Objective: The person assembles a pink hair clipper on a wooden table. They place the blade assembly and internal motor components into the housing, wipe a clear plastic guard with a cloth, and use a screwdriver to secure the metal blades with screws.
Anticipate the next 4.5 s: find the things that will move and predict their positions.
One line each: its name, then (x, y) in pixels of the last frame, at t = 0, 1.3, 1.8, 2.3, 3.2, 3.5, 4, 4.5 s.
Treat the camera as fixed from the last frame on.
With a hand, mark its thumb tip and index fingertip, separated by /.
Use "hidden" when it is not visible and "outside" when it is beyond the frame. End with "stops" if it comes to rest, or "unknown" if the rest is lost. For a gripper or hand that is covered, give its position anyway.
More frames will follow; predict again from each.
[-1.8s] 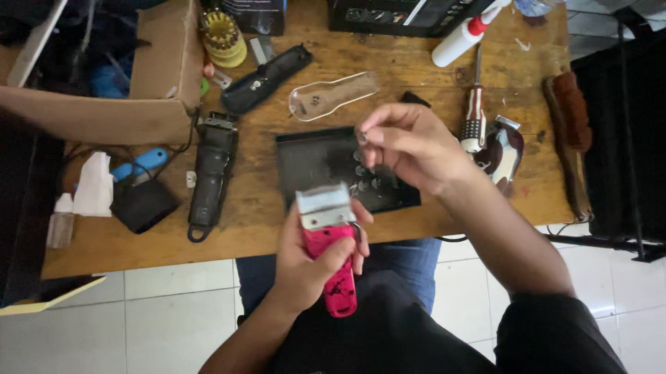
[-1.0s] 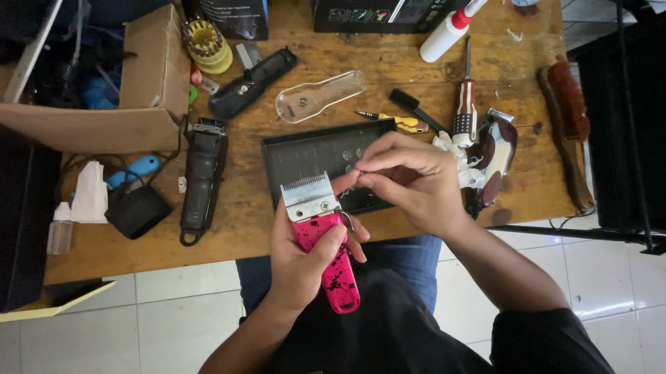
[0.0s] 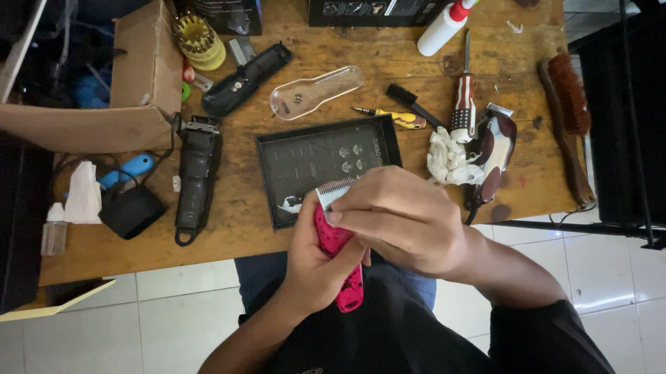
pink hair clipper: (339, 243) (354, 247) (353, 253) (349, 255) (360, 256) (360, 257) (363, 256) (368, 256)
American flag screwdriver: (464, 98) (464, 98) (467, 87) (543, 61) (560, 249) (553, 251) (550, 241) (542, 211)
small silver blade screw: hidden (345, 219) (345, 231) (341, 232) (355, 233) (354, 234) (365, 232) (378, 227)
left hand: (363, 237)/(350, 194) (371, 237)/(368, 197) (364, 247)/(364, 201) (367, 250)/(364, 206) (364, 243)/(370, 205) (363, 243)/(370, 205) (374, 240)/(378, 206) (382, 235)/(389, 210)
right hand: (343, 239)/(339, 218) (447, 118)/(465, 86) (443, 118)/(456, 91) (485, 123)/(535, 52) (597, 291)/(557, 233) (591, 294)/(550, 236) (580, 279)/(544, 222) (598, 208)/(546, 156)

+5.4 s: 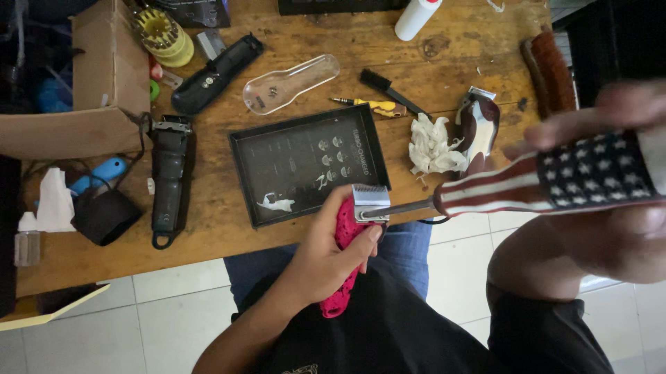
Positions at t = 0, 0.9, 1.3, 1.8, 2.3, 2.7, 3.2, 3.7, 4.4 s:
pink hair clipper: (351, 247) (347, 242) (345, 242) (343, 240) (342, 241) (337, 243) (336, 238) (324, 236) (306, 221)
American flag screwdriver: (515, 187) (508, 191) (511, 188) (505, 186) (503, 193) (505, 183) (516, 175) (465, 91) (438, 100)
left hand: (378, 232)/(375, 197) (375, 228)/(371, 192) (373, 227)/(368, 191) (372, 226)/(366, 190) (372, 224)/(366, 190) (368, 222)/(359, 189) (365, 221)/(357, 186) (338, 221)/(324, 184) (326, 213)/(308, 147)
right hand: (631, 201)/(589, 111) (609, 201)/(586, 122) (607, 226)/(596, 128) (629, 234)/(612, 135) (593, 212)/(541, 142) (574, 207)/(621, 132) (601, 185)/(626, 132) (459, 111)/(480, 102) (428, 151)/(425, 122)

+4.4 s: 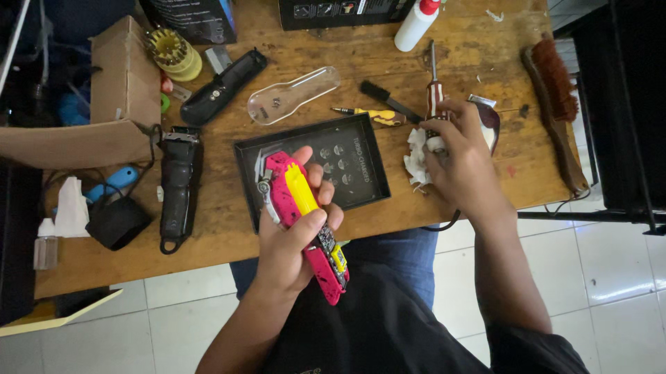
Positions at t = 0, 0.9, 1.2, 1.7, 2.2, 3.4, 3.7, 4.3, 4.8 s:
pink hair clipper: (304, 223) (311, 214) (314, 220) (315, 222) (312, 218) (305, 222) (304, 222) (293, 220) (257, 218)
American flag screwdriver: (435, 104) (406, 95) stops
small black cleaning brush: (389, 101) (389, 101) (389, 101) (388, 95) (380, 96) (347, 146) (362, 147) (379, 81) (344, 81)
left hand: (323, 215)/(306, 151) (274, 200)/(292, 150) (281, 203)/(302, 158) (285, 205)/(310, 164) (283, 203)/(305, 159) (269, 198)/(297, 164) (272, 199)/(294, 163) (259, 200)/(284, 164) (222, 203)/(244, 162)
right hand: (427, 154)/(424, 126) (430, 162)/(431, 149) (412, 125)/(415, 114) (411, 114)/(411, 101) (398, 96)/(404, 95) (387, 159)/(356, 156) (396, 171)/(362, 152) (409, 104)/(392, 84) (328, 101)/(317, 84)

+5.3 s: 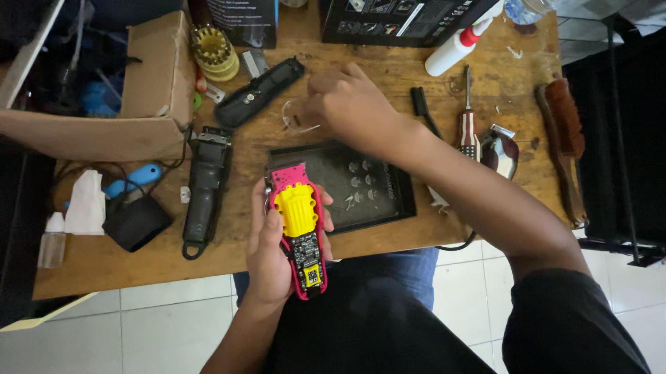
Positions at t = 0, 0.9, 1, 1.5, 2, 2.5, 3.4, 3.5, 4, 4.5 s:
pink hair clipper: (299, 229) (298, 224) (298, 225) (297, 226) (265, 230) (247, 232) (258, 234) (259, 234) (268, 229) (272, 227)
clear plastic clipper cover: (304, 114) (304, 114) (304, 114) (304, 114) (304, 114) (304, 114) (304, 114) (304, 114) (304, 114) (292, 94)
left hand: (269, 208)/(288, 174) (268, 203)/(291, 174) (268, 203)/(291, 174) (267, 204)/(289, 174) (230, 209)/(249, 175) (210, 209)/(233, 171) (224, 209)/(246, 175) (226, 209)/(248, 174) (239, 201)/(256, 171) (243, 198)/(262, 166)
right hand: (318, 121)/(308, 119) (319, 116)/(313, 111) (321, 111)/(319, 108) (347, 188)/(339, 179) (323, 116)/(315, 108) (311, 113)/(318, 103) (317, 106)/(311, 98) (311, 113)/(309, 105) stops

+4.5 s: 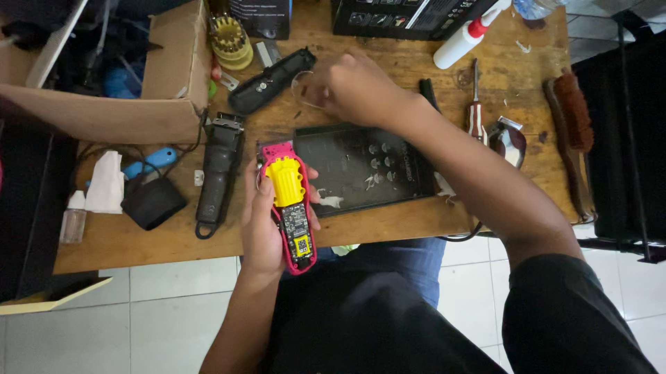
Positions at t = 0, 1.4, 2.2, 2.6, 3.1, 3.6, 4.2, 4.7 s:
pink hair clipper: (289, 206) (300, 185) (334, 180) stops
clear plastic clipper cover: (308, 89) (416, 91) (391, 179) (429, 189) (446, 208) (456, 174) (427, 168) (453, 204)
crumpled white tissue: (443, 185) (443, 185) (455, 170) (477, 168) (422, 168) (403, 197) (406, 193) (448, 180)
left hand: (263, 177)/(281, 149) (310, 171)/(283, 129) (390, 188)/(390, 144) (409, 199)/(409, 142) (431, 199)/(433, 158) (434, 187)/(433, 133) (414, 193)/(407, 131) (439, 203)/(444, 176)
right hand: (327, 102)/(322, 98) (451, 113)/(466, 105) (488, 193)/(491, 171) (502, 194)/(502, 174) (450, 199)/(456, 176) (452, 225)/(446, 201) (427, 229)/(436, 205) (475, 202)/(481, 192)

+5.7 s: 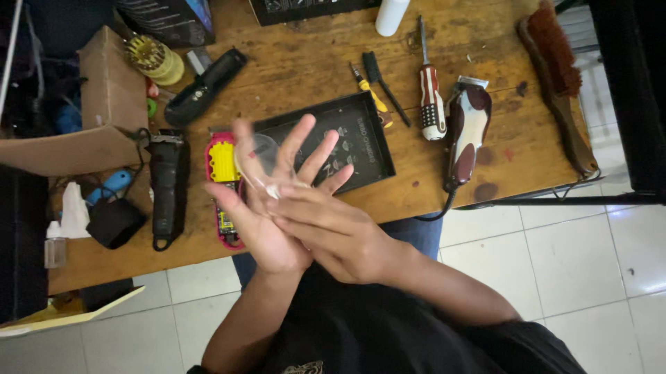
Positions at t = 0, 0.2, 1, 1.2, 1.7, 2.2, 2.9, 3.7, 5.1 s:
pink hair clipper: (224, 187) (224, 187) (224, 187) (224, 187) (224, 187) (227, 181) (272, 173) (294, 183) (227, 214)
clear plastic clipper cover: (264, 177) (288, 169) (249, 209) (253, 207) (324, 196) (353, 177) (311, 178) (305, 187) (236, 219)
crumpled white tissue: (275, 192) (302, 188) (396, 174) (414, 172) (410, 177) stops
left hand: (196, 189)/(241, 121) (230, 201)/(279, 122) (155, 197)/(196, 161) (163, 199)/(218, 172) (236, 220)/(200, 182) (245, 212)/(203, 175) (252, 202)/(265, 163) (293, 225)/(280, 176) (276, 223)/(242, 173)
right hand: (306, 239)/(280, 220) (305, 228)/(281, 203) (415, 191)/(391, 174) (399, 187)/(405, 152) (343, 239)/(337, 178) (365, 215)/(365, 162) (319, 223)/(326, 166) (322, 226)/(326, 178) (415, 143)/(413, 129)

